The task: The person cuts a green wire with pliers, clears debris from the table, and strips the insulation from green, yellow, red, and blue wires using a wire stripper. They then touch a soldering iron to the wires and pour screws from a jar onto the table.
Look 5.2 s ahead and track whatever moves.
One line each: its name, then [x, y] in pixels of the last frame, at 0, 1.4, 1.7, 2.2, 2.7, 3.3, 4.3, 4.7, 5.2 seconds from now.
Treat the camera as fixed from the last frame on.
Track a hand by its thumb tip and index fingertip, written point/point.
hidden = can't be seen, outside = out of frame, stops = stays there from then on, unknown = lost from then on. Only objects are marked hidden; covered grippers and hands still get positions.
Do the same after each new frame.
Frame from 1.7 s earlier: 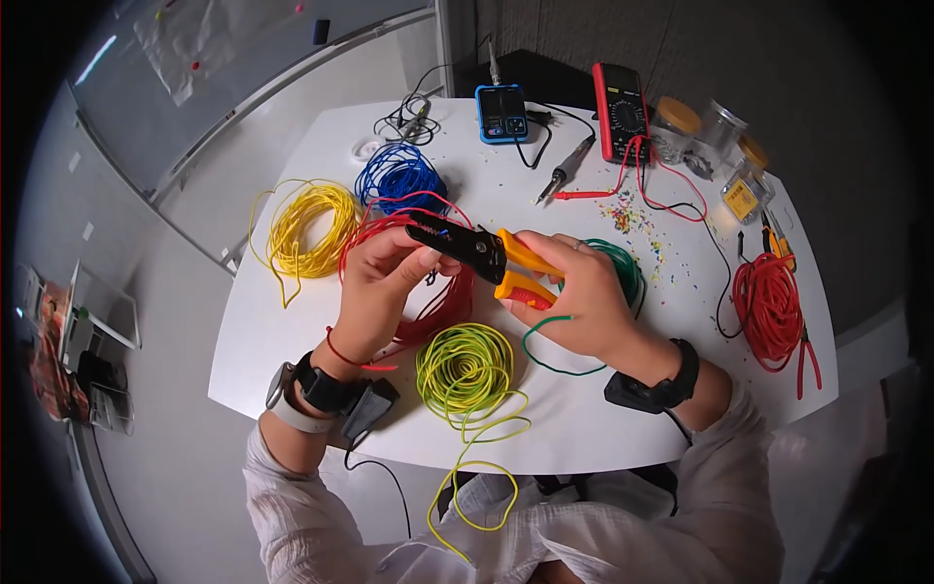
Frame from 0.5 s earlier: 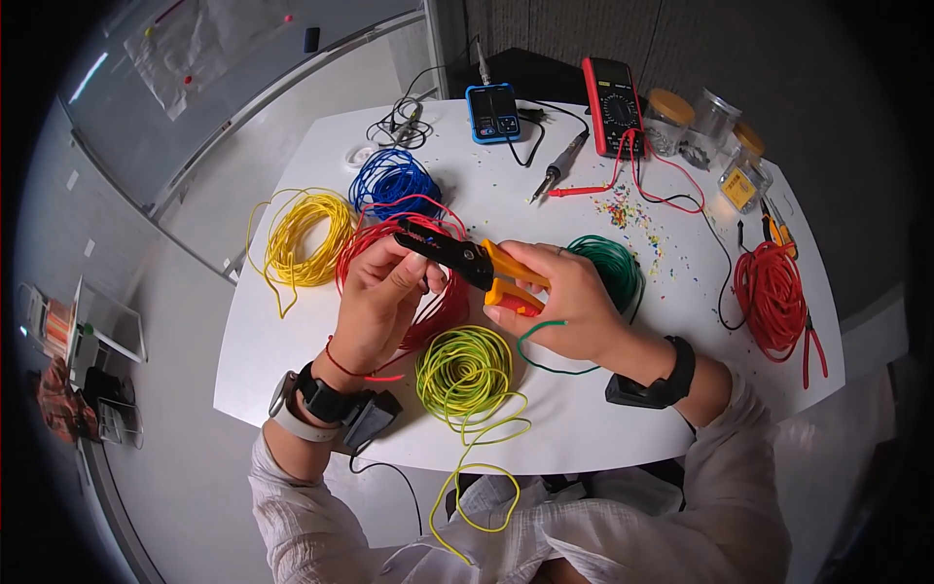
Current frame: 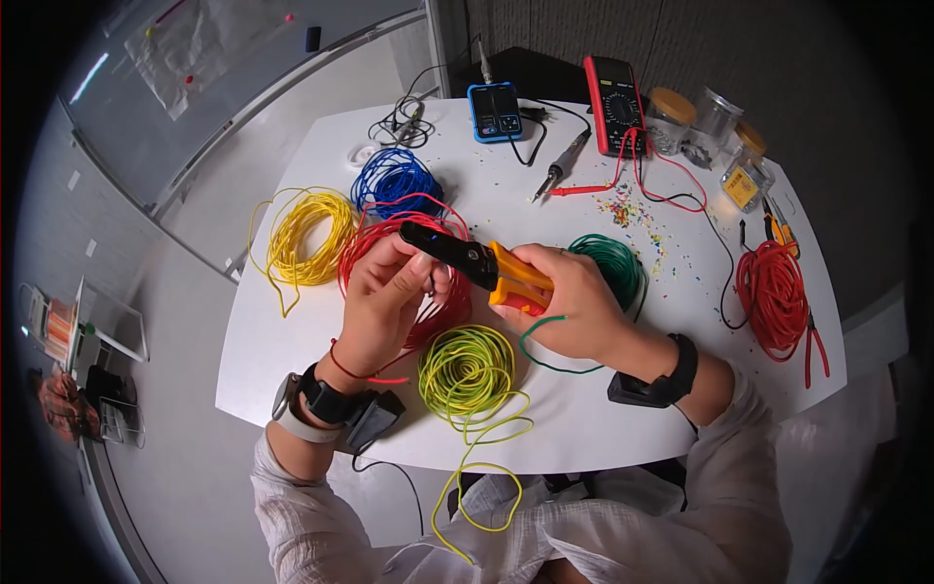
orange-handled wire stripper: [492, 267] [480, 280] [479, 277] [503, 251] [622, 135] [534, 235] [703, 336] [697, 345] [697, 345]
left hand: [420, 259]/[430, 253] [396, 250]/[410, 266] [399, 246]/[414, 260] [411, 254]/[424, 268] [401, 244]/[418, 256] [410, 251]/[434, 251] [331, 278]/[348, 252] [409, 531]/[414, 519] [456, 528]/[474, 522]
right hand: [503, 311]/[510, 262] [508, 345]/[482, 335] [514, 343]/[483, 329] [541, 277]/[540, 235] [611, 201]/[603, 191] [565, 286]/[527, 273] [707, 373]/[725, 320] [740, 399]/[752, 356] [787, 392]/[789, 375]

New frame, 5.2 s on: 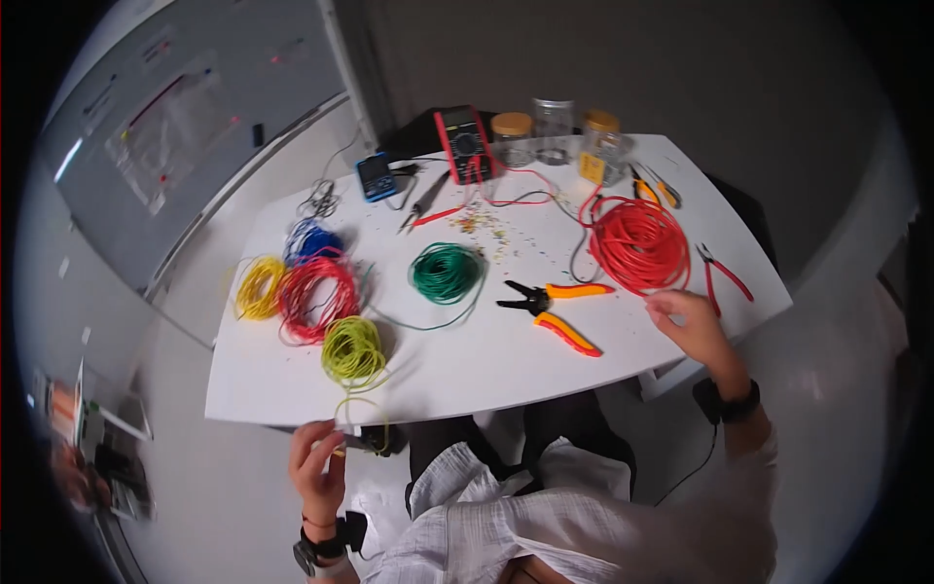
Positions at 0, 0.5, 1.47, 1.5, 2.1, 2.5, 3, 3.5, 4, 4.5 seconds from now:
left hand: [337, 450]/[339, 434] [389, 424]/[382, 408] [362, 402]/[361, 377] [362, 402]/[361, 377] [360, 418]/[354, 399] [377, 429]/[376, 415] [388, 428]/[384, 410] [379, 420]/[375, 412] [394, 425]/[391, 415] [402, 424]/[398, 418]
right hand: [652, 315]/[649, 299] [661, 323]/[658, 316] [653, 335]/[650, 328] stops

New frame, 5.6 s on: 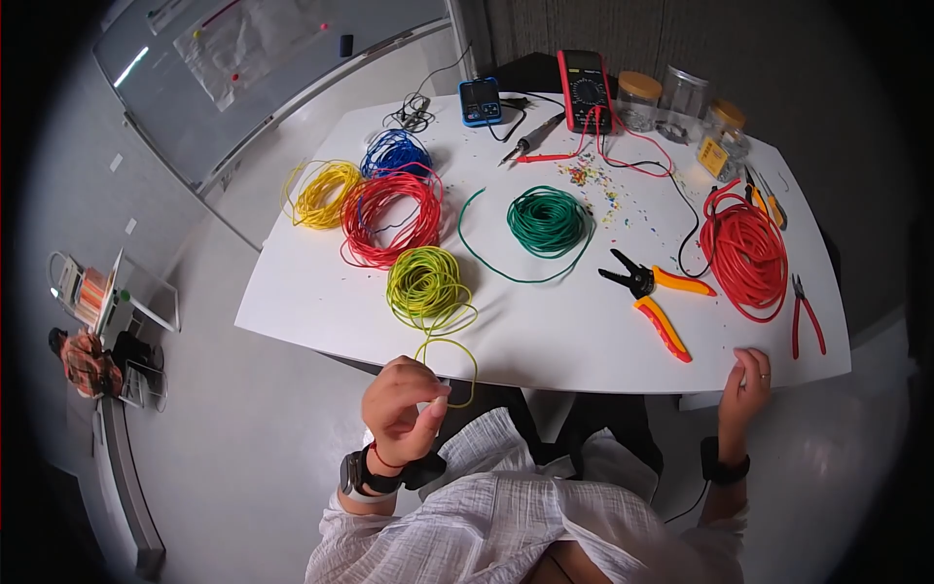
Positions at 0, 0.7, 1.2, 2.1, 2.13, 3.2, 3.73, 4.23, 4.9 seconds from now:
left hand: [440, 399]/[440, 394] [454, 409]/[452, 401] [407, 388]/[416, 386] [367, 338]/[371, 317] [366, 338]/[371, 317] [362, 343]/[371, 323] stops

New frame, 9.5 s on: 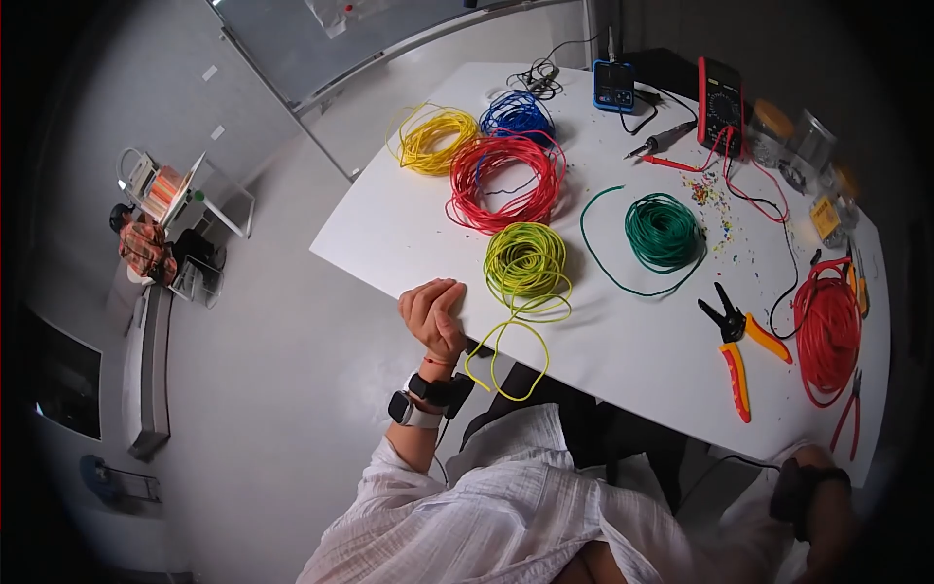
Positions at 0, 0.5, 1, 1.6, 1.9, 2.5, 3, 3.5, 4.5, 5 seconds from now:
yellow-green wire coil: [525, 261] [525, 261] [525, 261] [525, 261] [525, 261] [525, 261] [525, 261] [525, 261] [554, 288] [557, 276]
gray soldering iron: [663, 140] [663, 140] [663, 140] [663, 140] [663, 140] [660, 142] [658, 146] [674, 100] [729, 125] [738, 117]
left hand: [447, 308]/[458, 288] [446, 308]/[459, 288] [447, 311]/[459, 289] [448, 311]/[458, 289] [444, 308]/[457, 291] [443, 309]/[457, 290] [443, 308]/[458, 290] [438, 348]/[447, 338] [588, 250]/[601, 257] [608, 186]/[618, 211]

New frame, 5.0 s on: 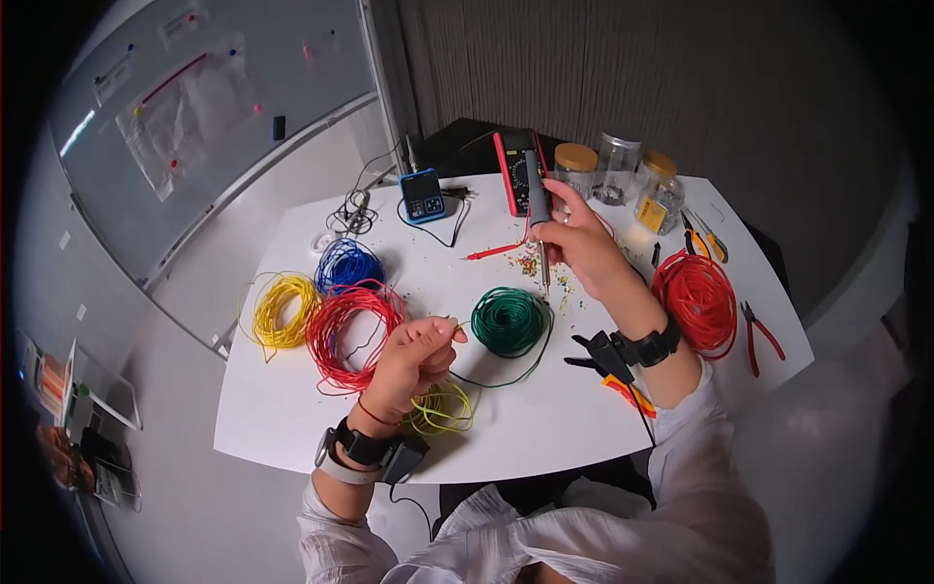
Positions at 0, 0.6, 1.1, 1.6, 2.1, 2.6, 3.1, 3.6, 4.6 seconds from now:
yellow-green wire coil: [435, 404] [430, 405] [428, 407] [427, 408] [404, 399] [396, 398] [412, 417] [412, 417] [411, 398]
gray soldering iron: [539, 212] [522, 238] [519, 243] [520, 242] [485, 226] [450, 259] stops
red multimeter probe: [493, 251] [493, 251] [493, 251] [493, 251] [493, 251] [493, 251] [501, 213] [552, 186] [475, 258]
left hand: [444, 325]/[461, 340] [455, 330]/[471, 334] [466, 341]/[480, 347] [467, 343]/[482, 348] [481, 355]/[485, 371] [478, 357]/[491, 385] [434, 325]/[422, 316] [464, 332]/[456, 320] [429, 494]/[445, 469]
right hand: [535, 227]/[536, 198] [506, 253]/[510, 247] [504, 262]/[511, 242] [503, 262]/[510, 243] [480, 244]/[475, 238] [477, 250]/[480, 250] [505, 220]/[496, 206] [547, 197]/[535, 175] [488, 254]/[480, 249]

